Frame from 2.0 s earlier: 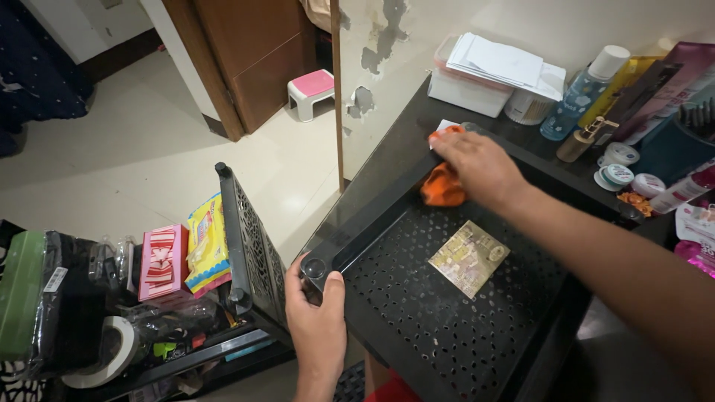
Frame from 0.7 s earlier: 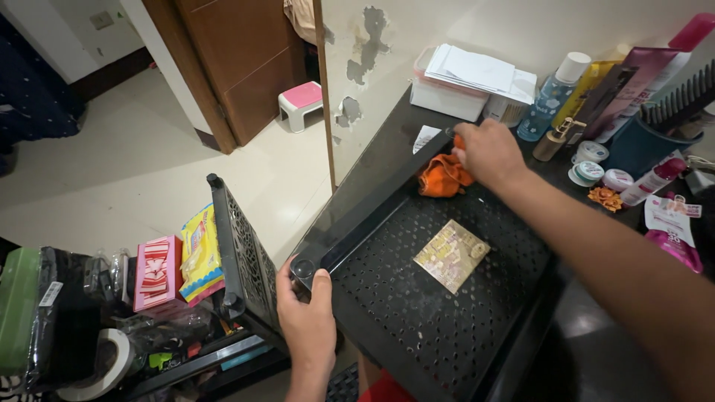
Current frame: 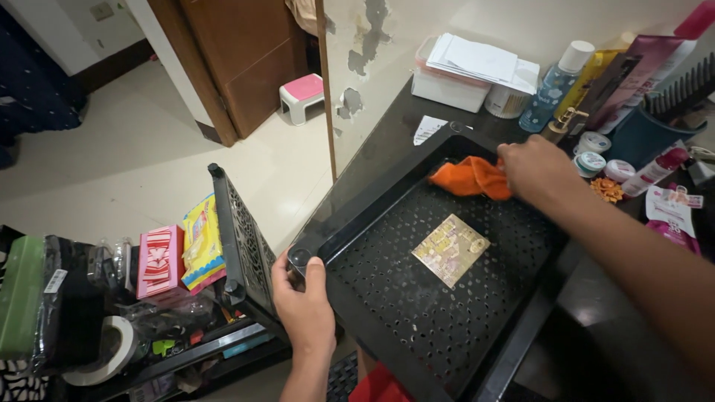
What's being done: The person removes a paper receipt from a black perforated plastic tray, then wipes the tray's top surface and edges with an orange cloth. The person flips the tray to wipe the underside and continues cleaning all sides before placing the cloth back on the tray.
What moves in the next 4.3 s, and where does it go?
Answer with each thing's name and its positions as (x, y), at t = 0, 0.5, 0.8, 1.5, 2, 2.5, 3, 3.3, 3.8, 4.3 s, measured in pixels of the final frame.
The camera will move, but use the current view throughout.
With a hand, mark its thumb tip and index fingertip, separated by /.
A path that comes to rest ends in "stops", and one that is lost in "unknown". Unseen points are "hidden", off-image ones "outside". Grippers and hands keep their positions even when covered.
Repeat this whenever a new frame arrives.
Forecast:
orange cloth: (474, 179) (517, 206) (510, 198) (524, 211) (556, 219) (569, 235) (477, 322) (454, 352) (548, 236) (570, 230)
left hand: (316, 261)/(301, 248) (310, 259)/(295, 246) (337, 234)/(304, 186) (392, 215)/(389, 170) (397, 222)/(391, 171) (395, 224)/(390, 170) (398, 225)/(390, 170) (402, 230)/(394, 170) stops
right hand: (503, 169)/(509, 162) (554, 197)/(556, 179) (549, 193)/(556, 181) (564, 211)/(579, 203) (603, 210)/(598, 193) (581, 259)/(573, 238) (488, 360)/(477, 339) outside/(469, 386) (582, 260)/(565, 233) (594, 270)/(580, 234)

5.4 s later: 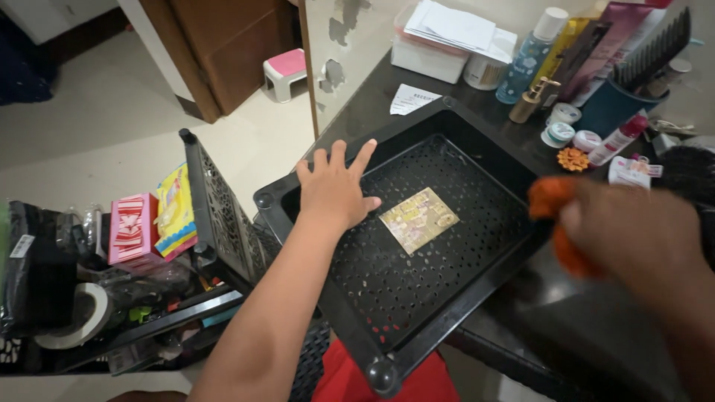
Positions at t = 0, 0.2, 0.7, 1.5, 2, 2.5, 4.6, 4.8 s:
orange cloth: (561, 221) (517, 148) (407, 200) stops
left hand: (377, 204)/(371, 142) (375, 205)/(371, 141) (366, 201)/(370, 141) (350, 196)/(372, 143) (351, 194)/(371, 143) (352, 195)/(371, 141) (482, 262)/(456, 228) (382, 204)/(357, 164)
right hand: (579, 214)/(568, 206) (542, 142)/(538, 137) (445, 149)/(430, 131) (482, 151)/(471, 149) (481, 164)/(482, 161) (567, 110)/(562, 118) (618, 161)/(625, 162) (536, 167)/(539, 154)

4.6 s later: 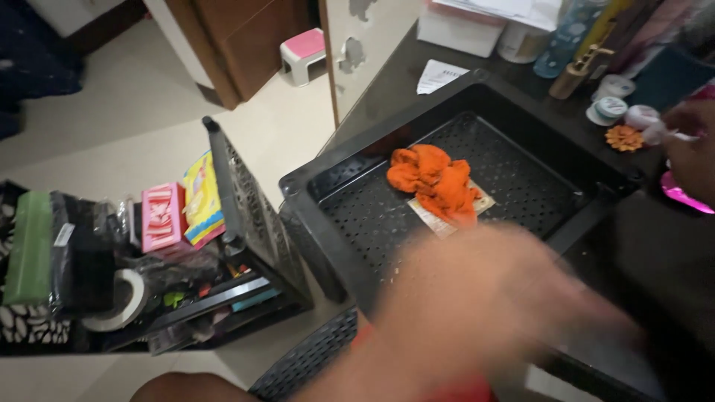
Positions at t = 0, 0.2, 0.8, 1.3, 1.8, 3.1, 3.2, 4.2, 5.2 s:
black perforated plastic tray: (447, 214) (447, 214) (441, 206) (440, 212) (444, 217) (473, 100) (470, 101) (447, 100) (497, 85)
orange cloth: (436, 182) (436, 182) (454, 145) (438, 117) (569, 144) outside outside (599, 32) (358, 106)
left hand: (521, 252)/(490, 215) (406, 188)/(379, 146) (376, 190)/(359, 146) (375, 194)/(348, 136) (359, 159)/(333, 126) (313, 180)/(233, 114) (319, 185)/(246, 131) (325, 202)/(269, 174) (318, 197)/(268, 153)
right hand: (667, 139)/(674, 140) (573, 147)/(576, 133) (469, 151)/(457, 136) (440, 109)/(430, 83) (578, 125)/(573, 113) outside unknown

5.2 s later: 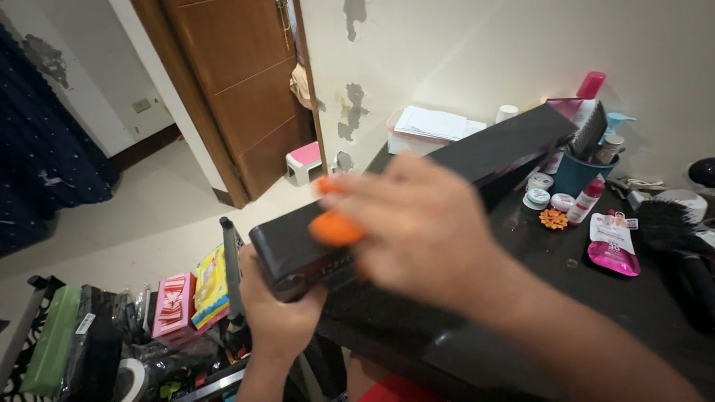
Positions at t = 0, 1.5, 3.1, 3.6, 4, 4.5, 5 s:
black perforated plastic tray: (419, 201) (433, 213) (432, 213) (443, 242) (462, 181) (489, 211) (451, 186)
orange cloth: (336, 221) (573, 177) (633, 203) (572, 216) (505, 230) (381, 257) (412, 185)
left hand: (317, 276)/(283, 245) (305, 276)/(275, 254) (472, 401)/(479, 370) (451, 249)/(449, 194) (383, 249)/(341, 214) (358, 259)/(322, 243) (352, 237)/(309, 214)
right hand: (354, 233)/(326, 198) (603, 124)/(566, 124) (603, 235)/(597, 146) unknown

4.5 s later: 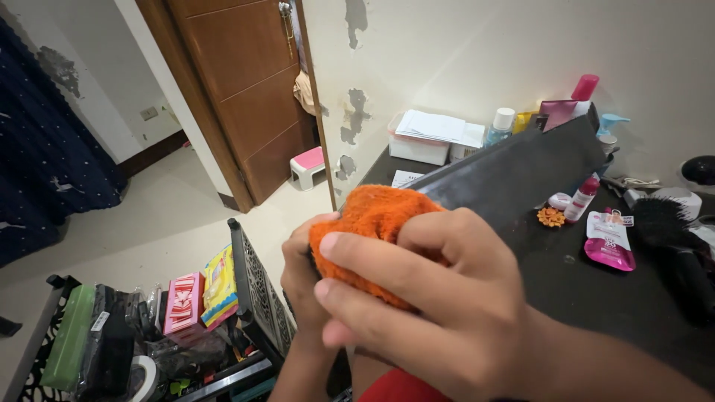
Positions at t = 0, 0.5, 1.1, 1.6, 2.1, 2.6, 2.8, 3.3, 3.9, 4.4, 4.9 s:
black perforated plastic tray: (475, 201) (440, 179) (414, 167) (443, 170) (381, 161) (349, 157) (316, 189) (383, 227) (407, 243) (422, 250) (418, 265)
orange cloth: (374, 229) (401, 172) (528, 124) (591, 133) (572, 127) (477, 118) (436, 133) (320, 247) (458, 222) (568, 218) (595, 297)
left hand: (357, 248)/(324, 233) (351, 228)/(311, 207) (333, 217)/(302, 202) (361, 228)/(328, 205) (309, 223)/(272, 198) (278, 232)/(260, 212) (272, 249)/(258, 243) (306, 279)/(214, 217) (296, 302)/(257, 281) (319, 322)/(287, 302) (344, 360)/(314, 348)
right hand: (326, 332)/(332, 284) (379, 220)/(386, 197) (518, 106)/(519, 109) (602, 125)/(588, 133) (599, 72)/(583, 81) (496, 30)/outside (414, 104)/(409, 53) (304, 246)/(287, 222) (437, 220)/(444, 220) (579, 177)/(575, 180) (579, 245)/(567, 251)

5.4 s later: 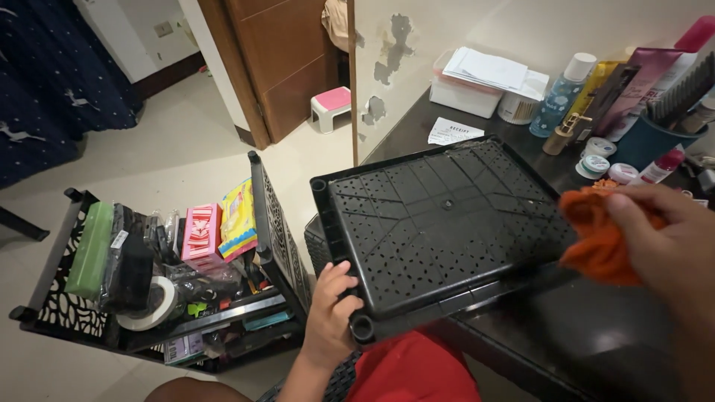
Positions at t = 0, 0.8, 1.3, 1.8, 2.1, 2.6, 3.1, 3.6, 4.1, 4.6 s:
black perforated plastic tray: (449, 218) (456, 213) (458, 214) (455, 212) (456, 213) (450, 211) (446, 210) (445, 210) (447, 213) (462, 227)
orange cloth: (603, 234) (463, 252) (394, 286) (546, 232) (457, 266) (561, 215) (537, 204) (383, 275) (344, 266) (351, 229)
left hand: (368, 309)/(357, 300) (356, 291)/(348, 278) (358, 291)/(370, 288) (360, 289)/(371, 284) (359, 285)/(369, 280) (357, 287)/(365, 278) (361, 287)/(372, 283) (361, 290)/(357, 272) (336, 291)/(338, 273) (348, 295)/(346, 277)
right hand: (615, 198)/(608, 194) (453, 255)/(448, 235) (410, 312)/(395, 300) (547, 223)/(542, 215) (470, 281)/(464, 275) (562, 210)/(561, 198) (526, 191)/(526, 183) (399, 288)/(385, 274) (364, 278)/(347, 272) (331, 217)/(330, 215)

